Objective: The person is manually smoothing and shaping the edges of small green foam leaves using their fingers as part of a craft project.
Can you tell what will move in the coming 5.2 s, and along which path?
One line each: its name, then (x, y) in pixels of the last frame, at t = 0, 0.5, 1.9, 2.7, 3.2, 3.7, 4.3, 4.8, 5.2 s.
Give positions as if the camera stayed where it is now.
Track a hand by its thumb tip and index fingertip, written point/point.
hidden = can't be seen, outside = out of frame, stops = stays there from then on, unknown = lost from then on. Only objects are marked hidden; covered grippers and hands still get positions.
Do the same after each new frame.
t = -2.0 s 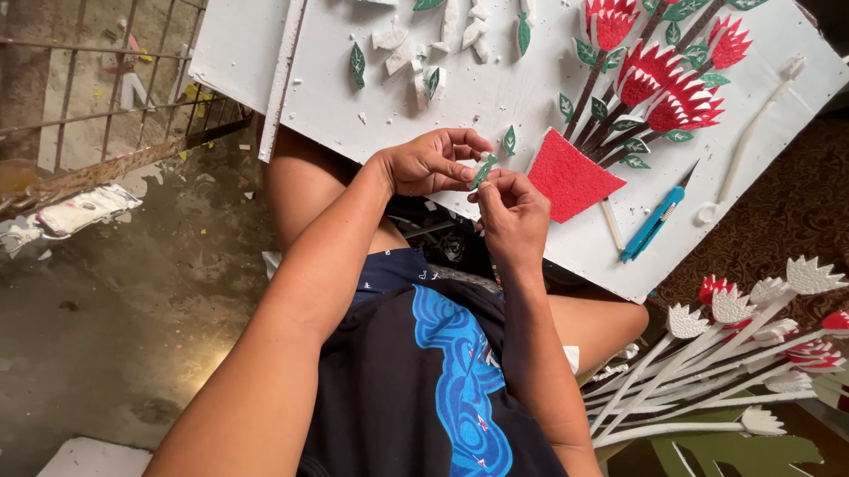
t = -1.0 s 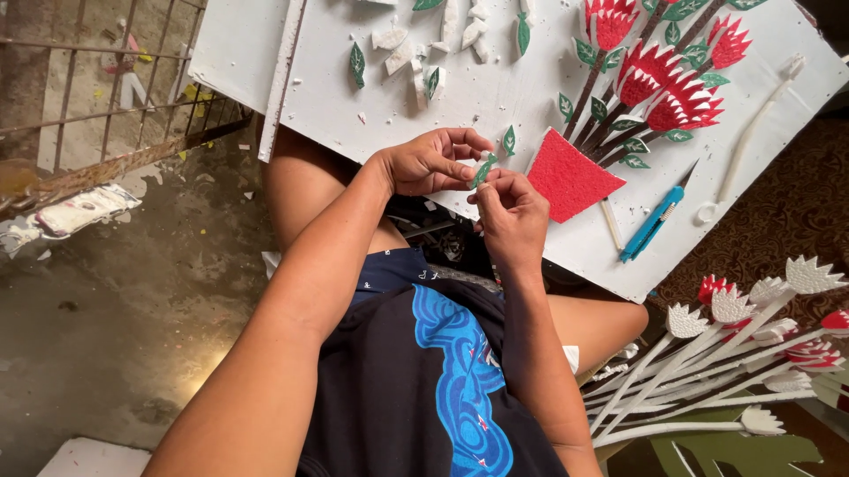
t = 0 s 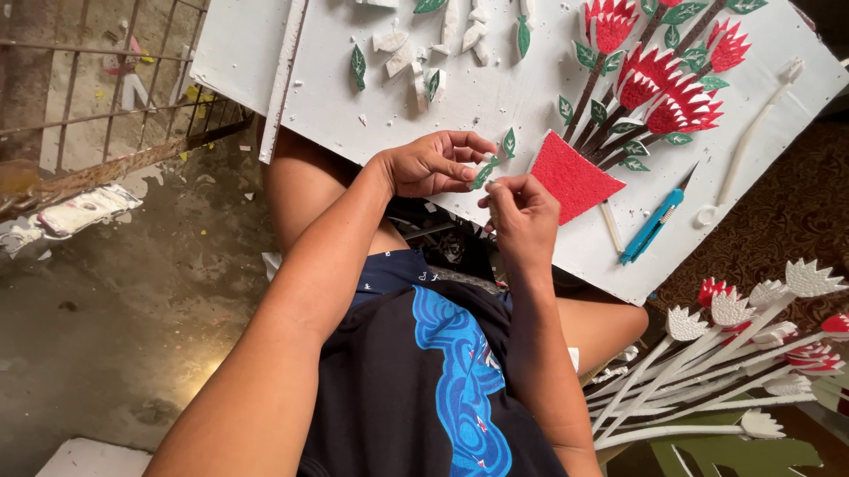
right hand: (492, 186)/(491, 191) (483, 211)/(476, 217) (512, 178)/(507, 181) (477, 213)/(473, 220) (493, 203)/(488, 211) (496, 178)/(498, 183) (495, 176)/(491, 180) stops

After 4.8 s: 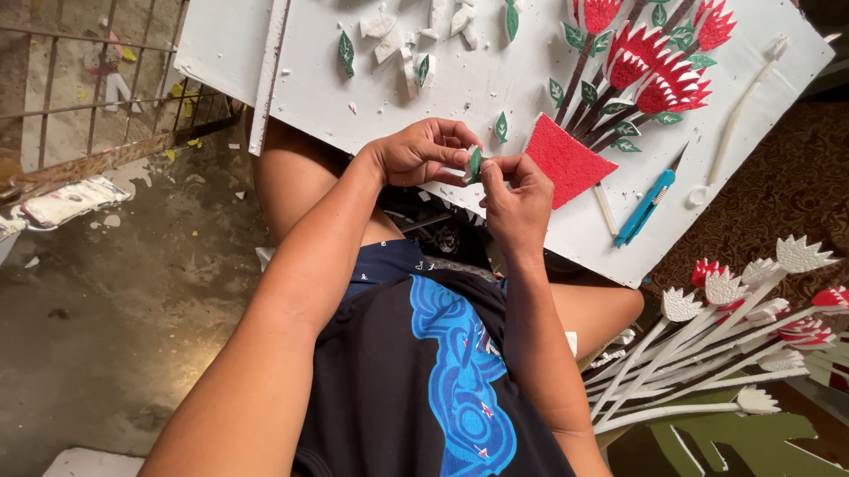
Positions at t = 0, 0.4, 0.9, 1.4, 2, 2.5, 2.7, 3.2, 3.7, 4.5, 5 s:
right hand: (489, 165)/(485, 167) (488, 167)/(483, 170) (487, 169)/(483, 173) (485, 173)/(479, 176) (489, 169)/(484, 172) (486, 173)/(481, 176) (490, 172)/(487, 176) (487, 171)/(485, 175) (486, 171)/(483, 175) (476, 178)/(475, 183) (484, 172)/(481, 177)

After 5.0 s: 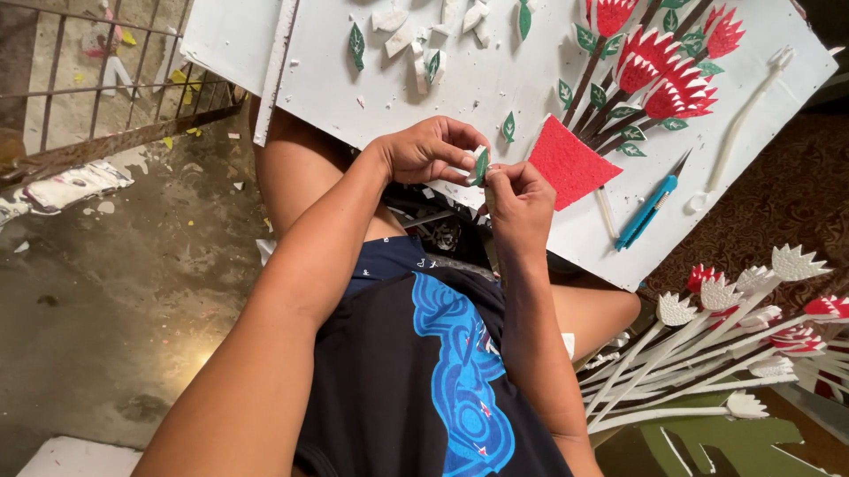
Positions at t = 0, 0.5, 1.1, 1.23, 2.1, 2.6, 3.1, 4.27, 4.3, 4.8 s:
left hand: (471, 163)/(486, 148) (471, 162)/(485, 148) (471, 163)/(485, 149) (470, 165)/(485, 150) (470, 155)/(486, 141) (467, 150)/(484, 138) (468, 161)/(480, 143) (472, 160)/(491, 130) (472, 160)/(491, 131) (473, 158)/(487, 142)
right hand: (491, 174)/(489, 178) (487, 178)/(486, 183) (493, 169)/(489, 173) (492, 170)/(489, 174) (513, 178)/(511, 183) (505, 186)/(503, 190) (516, 173)/(515, 181) (498, 164)/(496, 170) stops

